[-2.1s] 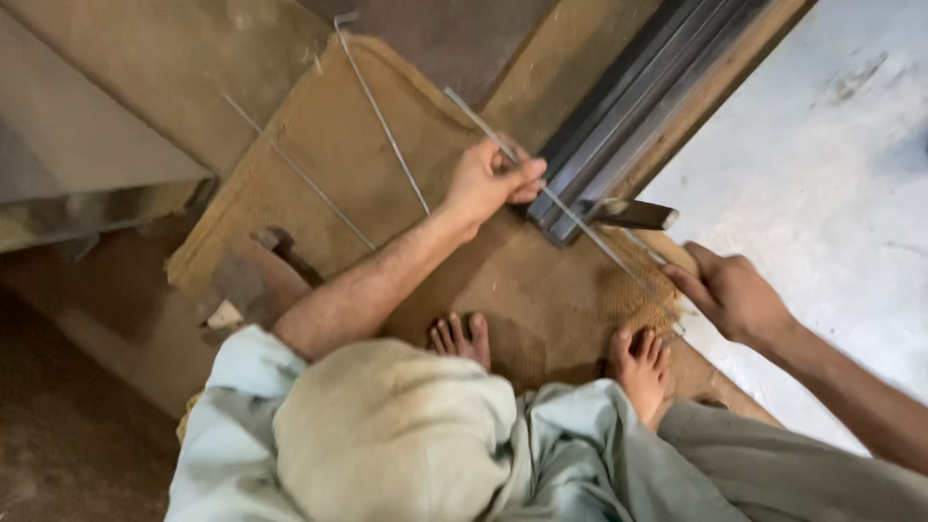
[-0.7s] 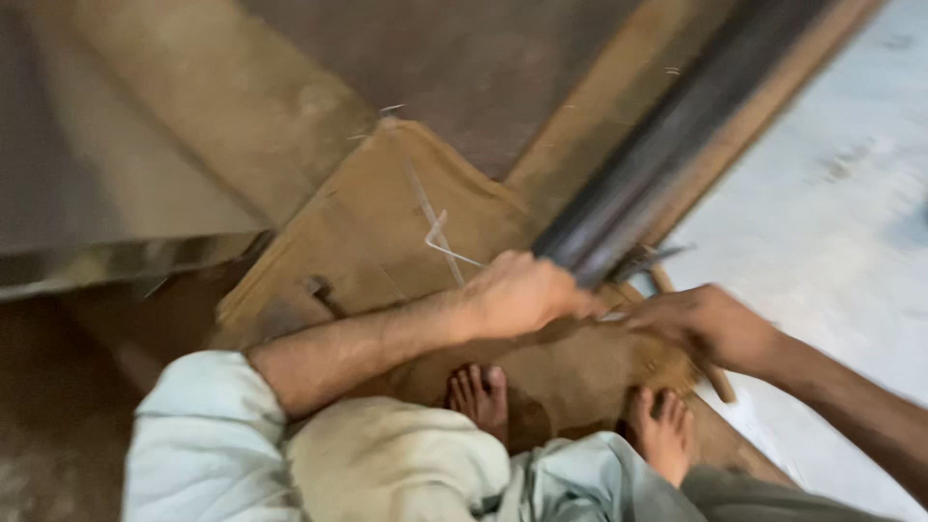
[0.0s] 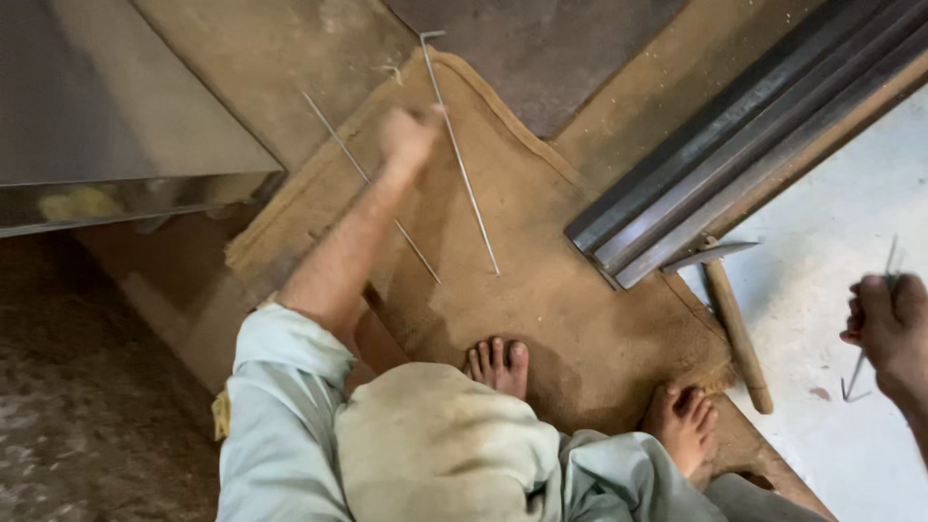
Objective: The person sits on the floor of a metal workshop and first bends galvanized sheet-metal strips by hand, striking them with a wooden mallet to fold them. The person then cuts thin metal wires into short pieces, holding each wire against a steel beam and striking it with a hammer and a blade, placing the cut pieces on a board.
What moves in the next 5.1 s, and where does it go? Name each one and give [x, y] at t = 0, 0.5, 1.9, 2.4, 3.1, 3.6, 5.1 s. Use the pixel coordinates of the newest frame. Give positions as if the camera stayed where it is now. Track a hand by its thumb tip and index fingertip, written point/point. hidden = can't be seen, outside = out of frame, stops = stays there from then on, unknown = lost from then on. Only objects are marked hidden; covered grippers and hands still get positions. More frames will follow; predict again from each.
hammer with wooden handle: [729, 316] [728, 302] [773, 298] [773, 298] [773, 298] [773, 298] [733, 334]
thin metal wire with bent ends: [460, 160] [570, 209] [658, 193] [659, 227] [734, 222] [797, 228] [850, 311]
thin metal wire: [370, 186] [370, 186] [370, 186] [370, 186] [446, 175] [497, 167] [550, 189]
left hand: [456, 100]/[442, 115] [531, 116]/[530, 105] [651, 201]/[650, 182] [673, 241]/[727, 238] [682, 227]/[693, 227] [517, 168]/[501, 155] [594, 212]/[580, 195]
right hand: [871, 274]/[858, 290] [735, 353]/[759, 342] [734, 309]/[720, 280] [722, 278]/[707, 257] [723, 254]/[704, 239] [754, 242]/[766, 233] [757, 372]/[757, 379]

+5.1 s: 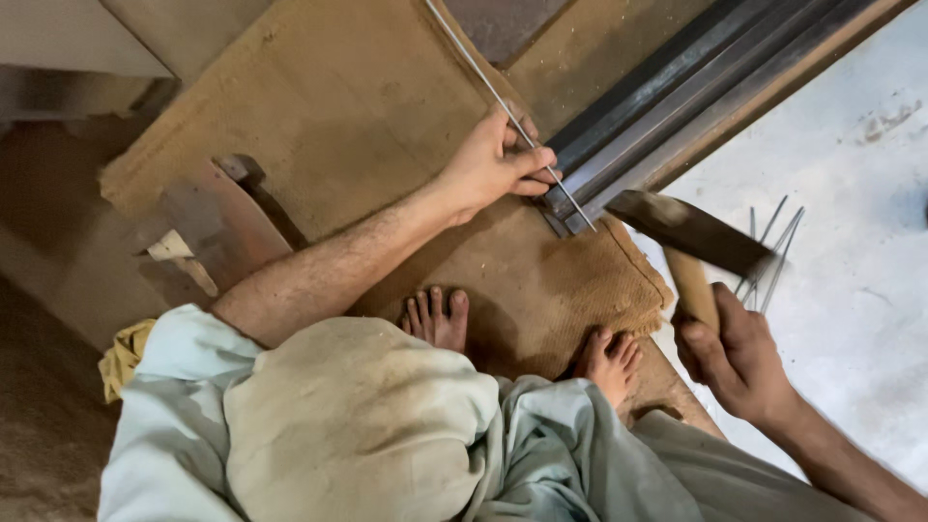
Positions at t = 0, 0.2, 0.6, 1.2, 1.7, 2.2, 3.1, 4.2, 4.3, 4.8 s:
hammer with wooden handle: [692, 273] [640, 245] [679, 254] [688, 243] [651, 228] [826, 149] [723, 272] outside outside [869, 275]
thin metal wire: [508, 112] [510, 105] [517, 97] [531, 101] [528, 68] [532, 121] [558, 52] [644, 54] [598, 74] [402, 91]
left hand: [545, 152]/[531, 133] [548, 151]/[534, 129] [557, 152]/[540, 132] [564, 160]/[553, 135] [564, 163]/[551, 147] [560, 172]/[552, 165] [577, 100]/[564, 103] [554, 100]/[565, 97] [493, 67]/[497, 55] [398, 79]/[354, 82]
right hand: [684, 315]/[681, 322] [664, 305]/[682, 317] [680, 308]/[674, 310] [677, 298]/[678, 308] [651, 283]/[667, 305] [647, 231]/[678, 204] [662, 298]/[681, 287] [731, 302]/[726, 314] [663, 316]/[664, 326] [632, 290]/[632, 291]

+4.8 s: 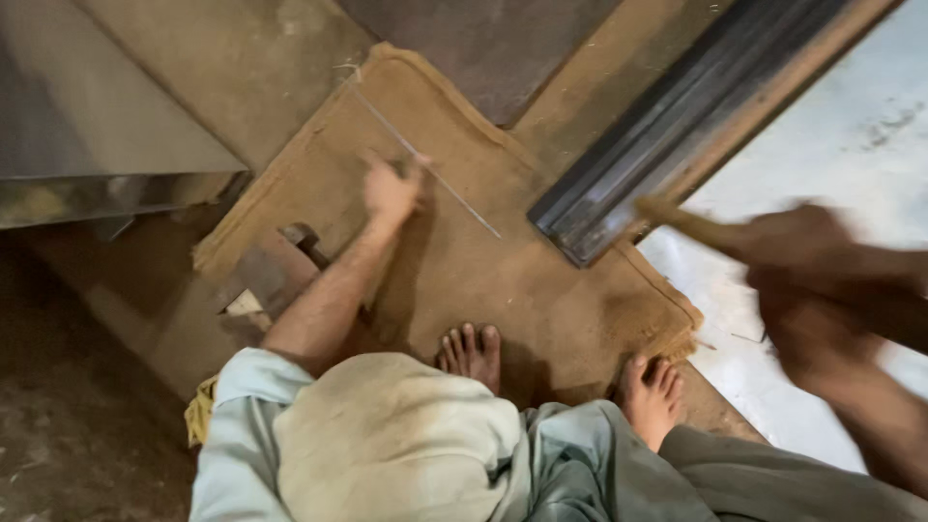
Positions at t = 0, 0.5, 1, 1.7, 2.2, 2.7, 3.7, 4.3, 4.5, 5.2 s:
hammer with wooden handle: [798, 261] [695, 281] [673, 272] [694, 260] [653, 269] [649, 278] [687, 240] [664, 287] [675, 291] [618, 348]
thin metal wire: [425, 162] [494, 163] [524, 161] [527, 151] [518, 147] [518, 145] [508, 139] [515, 150] [528, 160] [529, 152]
left hand: [423, 153]/[388, 160] [498, 176]/[492, 159] [540, 174]/[535, 169] [548, 174]/[542, 164] [549, 184]/[543, 173] [556, 189]/[548, 184] [565, 201]/[557, 190] [557, 181]/[549, 177] [569, 184]/[560, 182] [571, 183]/[559, 181]
right hand: [648, 313]/[650, 316] [703, 331]/[714, 326] [689, 336]/[708, 342] [698, 315]/[717, 318] [687, 330]/[711, 321] [687, 332]/[703, 312] [662, 304]/[679, 298] [671, 345]/[702, 338] [688, 337]/[715, 337] [659, 384]/[660, 382]

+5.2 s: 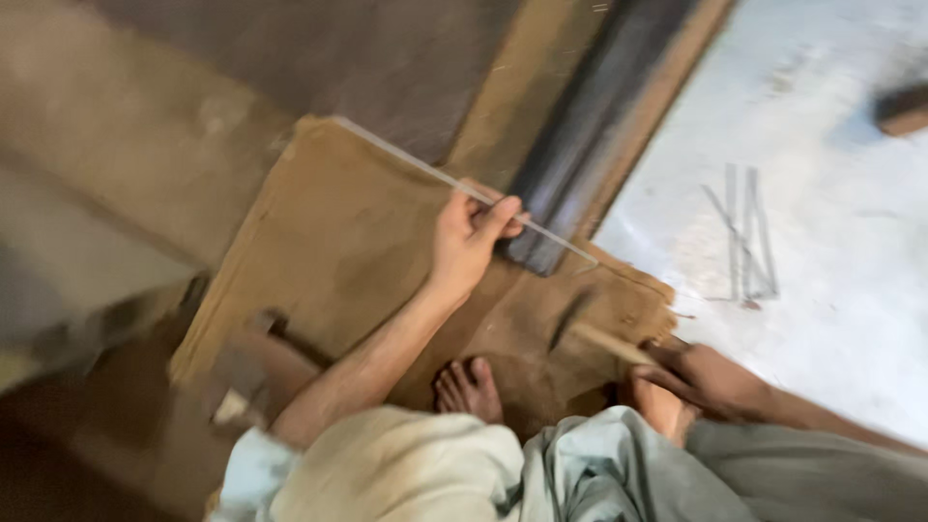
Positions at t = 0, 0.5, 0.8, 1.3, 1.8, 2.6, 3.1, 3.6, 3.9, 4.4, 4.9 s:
hammer with wooden handle: [609, 342] [593, 324] [593, 324] [593, 324] [588, 325] [640, 270] [609, 257] [612, 277] [607, 270] [622, 204] [606, 272]
thin metal wire: [464, 188] [489, 185] [475, 217] [399, 202] [457, 209] [459, 205] [463, 198] [462, 196] [465, 199] [445, 206] [458, 207]
left hand: [510, 207]/[500, 207] [572, 232]/[555, 220] [550, 240]/[554, 235] [416, 213]/[426, 213] [476, 221]/[467, 213] [488, 215]/[478, 209] [501, 216]/[487, 213] [507, 218]/[494, 218] [508, 220]/[495, 220] [504, 227]/[492, 226] [503, 223]/[487, 225]
right hand: [656, 369]/[658, 365] [600, 263]/[576, 275] [605, 270]/[571, 277] [734, 246]/[717, 249] [633, 363]/[631, 334] [653, 312]/[669, 298] [659, 310]/[684, 304] [664, 322]/[670, 299] [649, 305]/[672, 293] [625, 279]/[643, 275] [632, 307]/[651, 283]

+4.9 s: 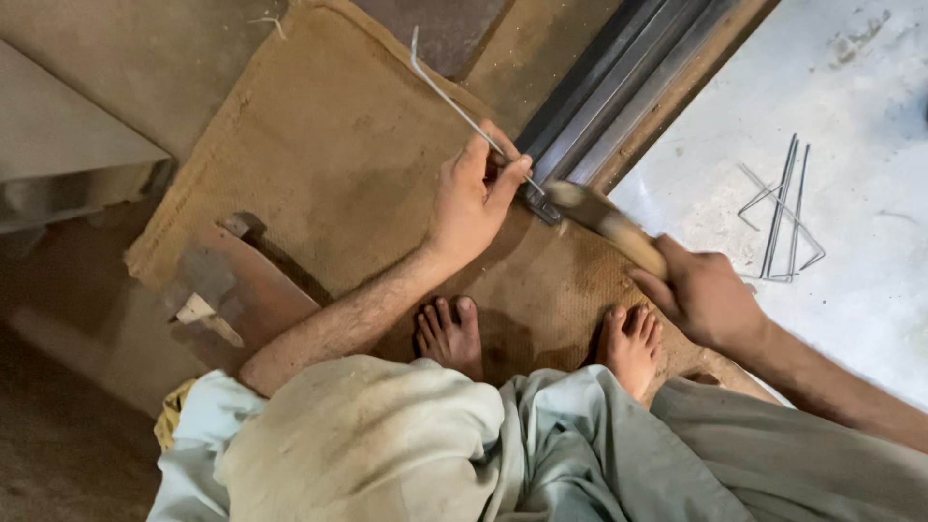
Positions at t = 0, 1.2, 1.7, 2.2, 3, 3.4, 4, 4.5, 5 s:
hammer with wooden handle: [616, 232] [686, 229] [630, 288] [569, 267] [569, 267] [591, 277] [607, 215] [675, 230] [633, 198]
thin metal wire: [478, 130] [529, 154] [523, 149] [570, 160] [492, 139] [521, 149] [513, 144] [519, 155] [513, 146]
left hand: [525, 158]/[507, 157] [522, 137]/[512, 134] [524, 129]/[510, 125] [585, 164]/[573, 157] [474, 93]/[471, 84] [509, 127]/[502, 119] [518, 133]/[506, 129] [524, 137]/[508, 139] [526, 142]/[509, 143]
right hand: [634, 272]/[658, 252] [656, 302]/[668, 286] [652, 322]/[649, 321] [616, 212]/[588, 218] [614, 193]/[624, 187] [633, 316]/[634, 293] [661, 267]/[682, 248] [663, 262]/[670, 253] [661, 255]/[670, 233]

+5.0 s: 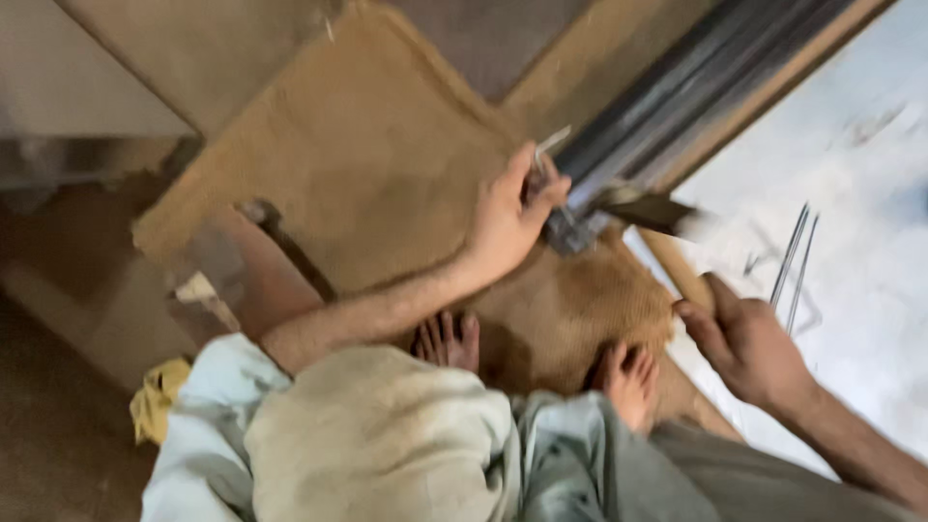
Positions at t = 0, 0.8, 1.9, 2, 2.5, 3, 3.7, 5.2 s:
hammer with wooden handle: [667, 251] [635, 253] [688, 283] [675, 277] [655, 258] [699, 342] stops
thin metal wire: [551, 181] [557, 176] [571, 196] [584, 206] [588, 204] [631, 236] [604, 218] hidden
left hand: [565, 179]/[547, 177] [562, 173]/[542, 159] [544, 170]/[538, 167] [563, 179]/[557, 173] [575, 182]/[562, 176] [618, 209]/[610, 199] [579, 218]/[582, 206] [492, 306]/[525, 271]
right hand: [677, 308]/[686, 287] [650, 304]/[671, 301] [671, 333]/[693, 338] [681, 338]/[695, 345] [645, 326]/[652, 315] [669, 290]/[650, 278] [637, 231]/[617, 236] [685, 330]/[696, 306]

